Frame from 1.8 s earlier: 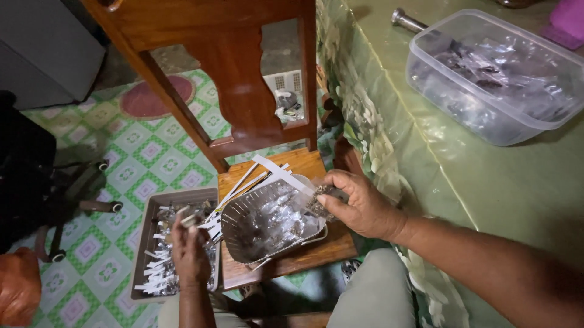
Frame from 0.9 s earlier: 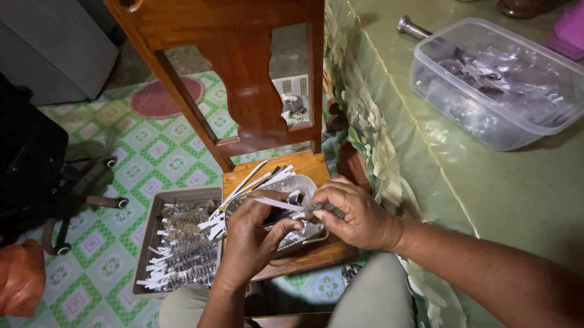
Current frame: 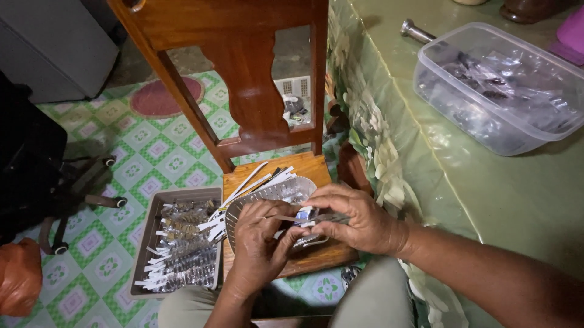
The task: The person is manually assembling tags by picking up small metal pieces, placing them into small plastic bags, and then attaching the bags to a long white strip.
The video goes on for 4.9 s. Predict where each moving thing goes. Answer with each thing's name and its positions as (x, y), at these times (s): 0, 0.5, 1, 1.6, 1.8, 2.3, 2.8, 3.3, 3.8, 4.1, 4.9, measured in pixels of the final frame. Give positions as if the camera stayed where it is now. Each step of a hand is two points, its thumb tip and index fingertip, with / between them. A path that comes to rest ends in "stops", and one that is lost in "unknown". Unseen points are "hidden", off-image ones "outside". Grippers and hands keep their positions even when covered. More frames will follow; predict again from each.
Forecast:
white strip with attached packets: (310, 220) (311, 217) (315, 193) (324, 181) (329, 178) (325, 185) (324, 187) (324, 193) (313, 200) (312, 200) (320, 193)
small stapler: (305, 215) (302, 212) (242, 204) hidden hidden hidden (241, 265) stops
left hand: (307, 230)/(300, 215) (309, 227)/(298, 216) (247, 211)/(238, 199) (240, 255)/(236, 255) (232, 252)/(227, 253) (268, 221)/(253, 199) (315, 217)/(298, 185) (321, 214)/(315, 190) (302, 194)/(299, 186) (301, 192)/(299, 184) (315, 216)/(297, 189)
right hand: (315, 229)/(303, 203) (312, 225)/(303, 205) (322, 209)/(319, 206) (331, 189)/(326, 176) (331, 181)/(323, 170) (330, 188)/(323, 174) (323, 187)/(318, 188) (331, 187)/(328, 195) (319, 211)/(311, 195) (322, 220)/(310, 188) (322, 198)/(322, 175)

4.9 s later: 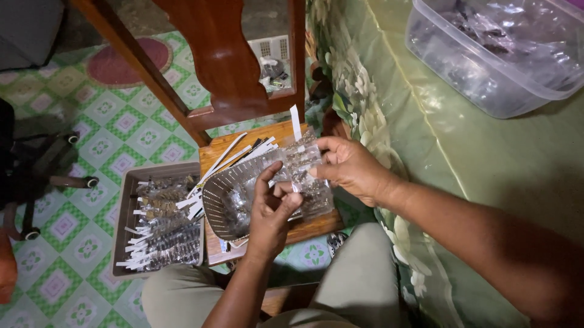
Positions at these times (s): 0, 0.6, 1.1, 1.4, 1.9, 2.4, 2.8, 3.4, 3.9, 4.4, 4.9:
white strip with attached packets: (303, 168) (306, 173) (291, 167) (299, 171) (313, 176) (314, 177) (314, 179) (309, 177) (293, 176) (286, 175) (288, 174)
left hand: (298, 193)/(277, 163) (306, 187)/(280, 157) (288, 175)/(261, 155) (292, 171)/(266, 150) (307, 195)/(282, 163) (324, 196)/(289, 157) (324, 196)/(288, 157) (317, 196)/(283, 160) (299, 181)/(262, 151) (287, 178)/(254, 153) (301, 195)/(262, 155)
right hand: (306, 173)/(305, 147) (305, 168)/(307, 141) (310, 193)/(309, 147) (313, 191)/(308, 144) (316, 174)/(320, 133) (317, 174)/(322, 132) (319, 173)/(322, 133) (310, 173)/(314, 131) (309, 186)/(306, 129) (311, 196)/(300, 139) (322, 193)/(296, 136)

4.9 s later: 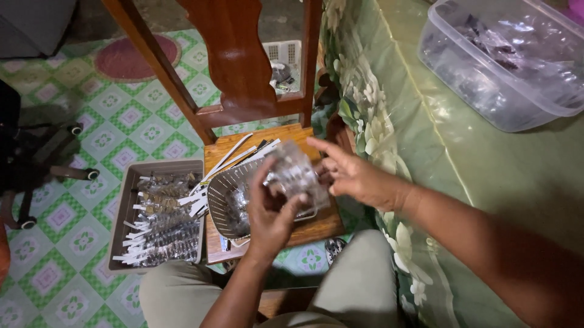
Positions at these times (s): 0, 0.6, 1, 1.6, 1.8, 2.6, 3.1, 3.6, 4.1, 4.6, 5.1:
white strip with attached packets: (297, 175) (323, 172) (324, 178) (342, 153) (340, 153) (337, 155) (336, 156) (333, 158) (334, 158) (332, 161) (331, 163)
left hand: (309, 197)/(274, 155) (321, 231)/(330, 219) (323, 231)/(329, 216) (261, 189)/(258, 190) (275, 196)/(274, 194) (285, 185)/(285, 181) (285, 186)/(286, 180) (278, 199)/(276, 195) (285, 213)/(287, 205) (271, 188)/(273, 186) (277, 175)/(271, 173)
right hand: (330, 196)/(307, 139) (326, 160)/(312, 138) (325, 155)/(319, 156) (349, 132)/(339, 129) (346, 134)/(338, 129) (341, 136)/(333, 129) (339, 138)/(334, 130) (338, 140)/(331, 131) (337, 140)/(330, 133) (337, 144)/(331, 135) (330, 151)/(324, 142)

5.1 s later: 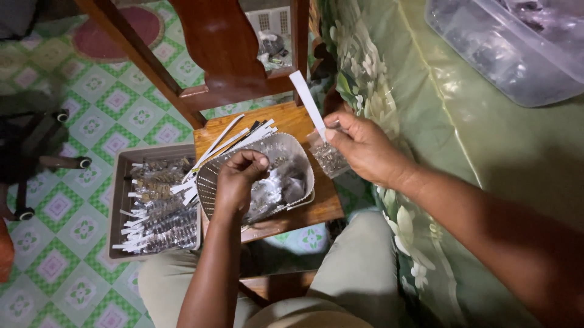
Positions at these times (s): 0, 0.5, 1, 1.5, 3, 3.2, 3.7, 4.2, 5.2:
white strip with attached packets: (326, 146) (311, 155) (310, 161) (311, 165) (312, 162) (312, 161) (311, 154) (314, 155) (301, 169)
small stapler: hidden hidden hidden hidden hidden hidden (213, 239) (227, 220) (258, 176)
small clear filled packet: (277, 164) (298, 153) (308, 158) (309, 157) (311, 157) (312, 155) hidden hidden hidden
left hand: (268, 160)/(263, 158) (292, 152)/(283, 138) (302, 151)/(296, 144) (304, 152)/(300, 150) (305, 152)/(300, 152) (303, 149)/(297, 149) (121, 186)/(122, 186) (222, 219)/(210, 215) (272, 195)/(254, 164)
right hand: (325, 133)/(318, 122) (316, 148)/(308, 137) (321, 152)/(304, 147) (310, 162)/(301, 149) (313, 159)/(307, 150) (315, 159)/(309, 151) (313, 153)/(310, 142) (312, 151)/(312, 149) (305, 173)/(304, 166)

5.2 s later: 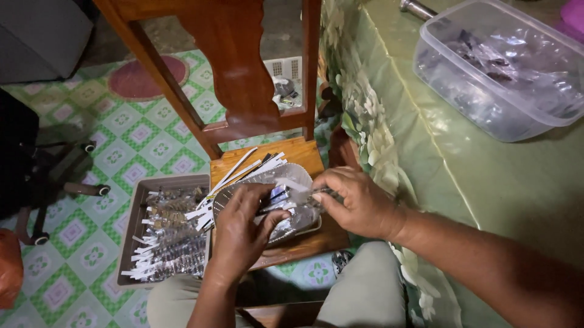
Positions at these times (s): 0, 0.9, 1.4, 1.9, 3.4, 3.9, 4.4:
white strip with attached packets: (313, 191) (305, 206) (303, 209) (304, 213) (322, 182) (325, 179) (326, 177)
small stapler: (276, 196) (292, 197) (292, 201) (299, 206) hidden hidden hidden
left hand: (287, 214)/(273, 186) (299, 211)/(288, 194) (294, 212)/(284, 197) (299, 214)/(293, 205) (231, 248)/(224, 251) (195, 227)/(188, 230) (265, 212)/(266, 207)
right hand: (317, 195)/(315, 189) (315, 201)/(311, 201) (308, 221)/(305, 165) (308, 216)/(301, 196) (320, 174)/(318, 169) (322, 171)/(321, 167) (324, 168)/(323, 165)

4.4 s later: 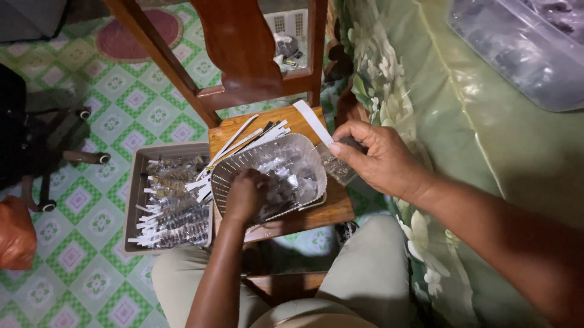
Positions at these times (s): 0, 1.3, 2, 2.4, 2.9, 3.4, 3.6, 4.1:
white strip with attached packets: (334, 155) (334, 157) (333, 163) (334, 162) (331, 170) (324, 170) (326, 173) (322, 175)
small clear filled packet: hidden (278, 180) (292, 189) (294, 192) (300, 180) (316, 167) (319, 170) (321, 170)
left hand: (267, 186)/(268, 180) (270, 180)/(266, 173) (285, 190)/(284, 191) (280, 201)/(284, 194) (282, 187)/(283, 185) (308, 165)/(300, 155) (305, 161)/(294, 149) (309, 161)/(283, 138)
right hand: (332, 144)/(330, 141) (335, 147)/(331, 142) (332, 152)/(327, 149) (328, 156)/(330, 155) (325, 160)/(327, 160) (329, 163)/(321, 160) (327, 164)/(318, 162) (328, 171)/(314, 170)

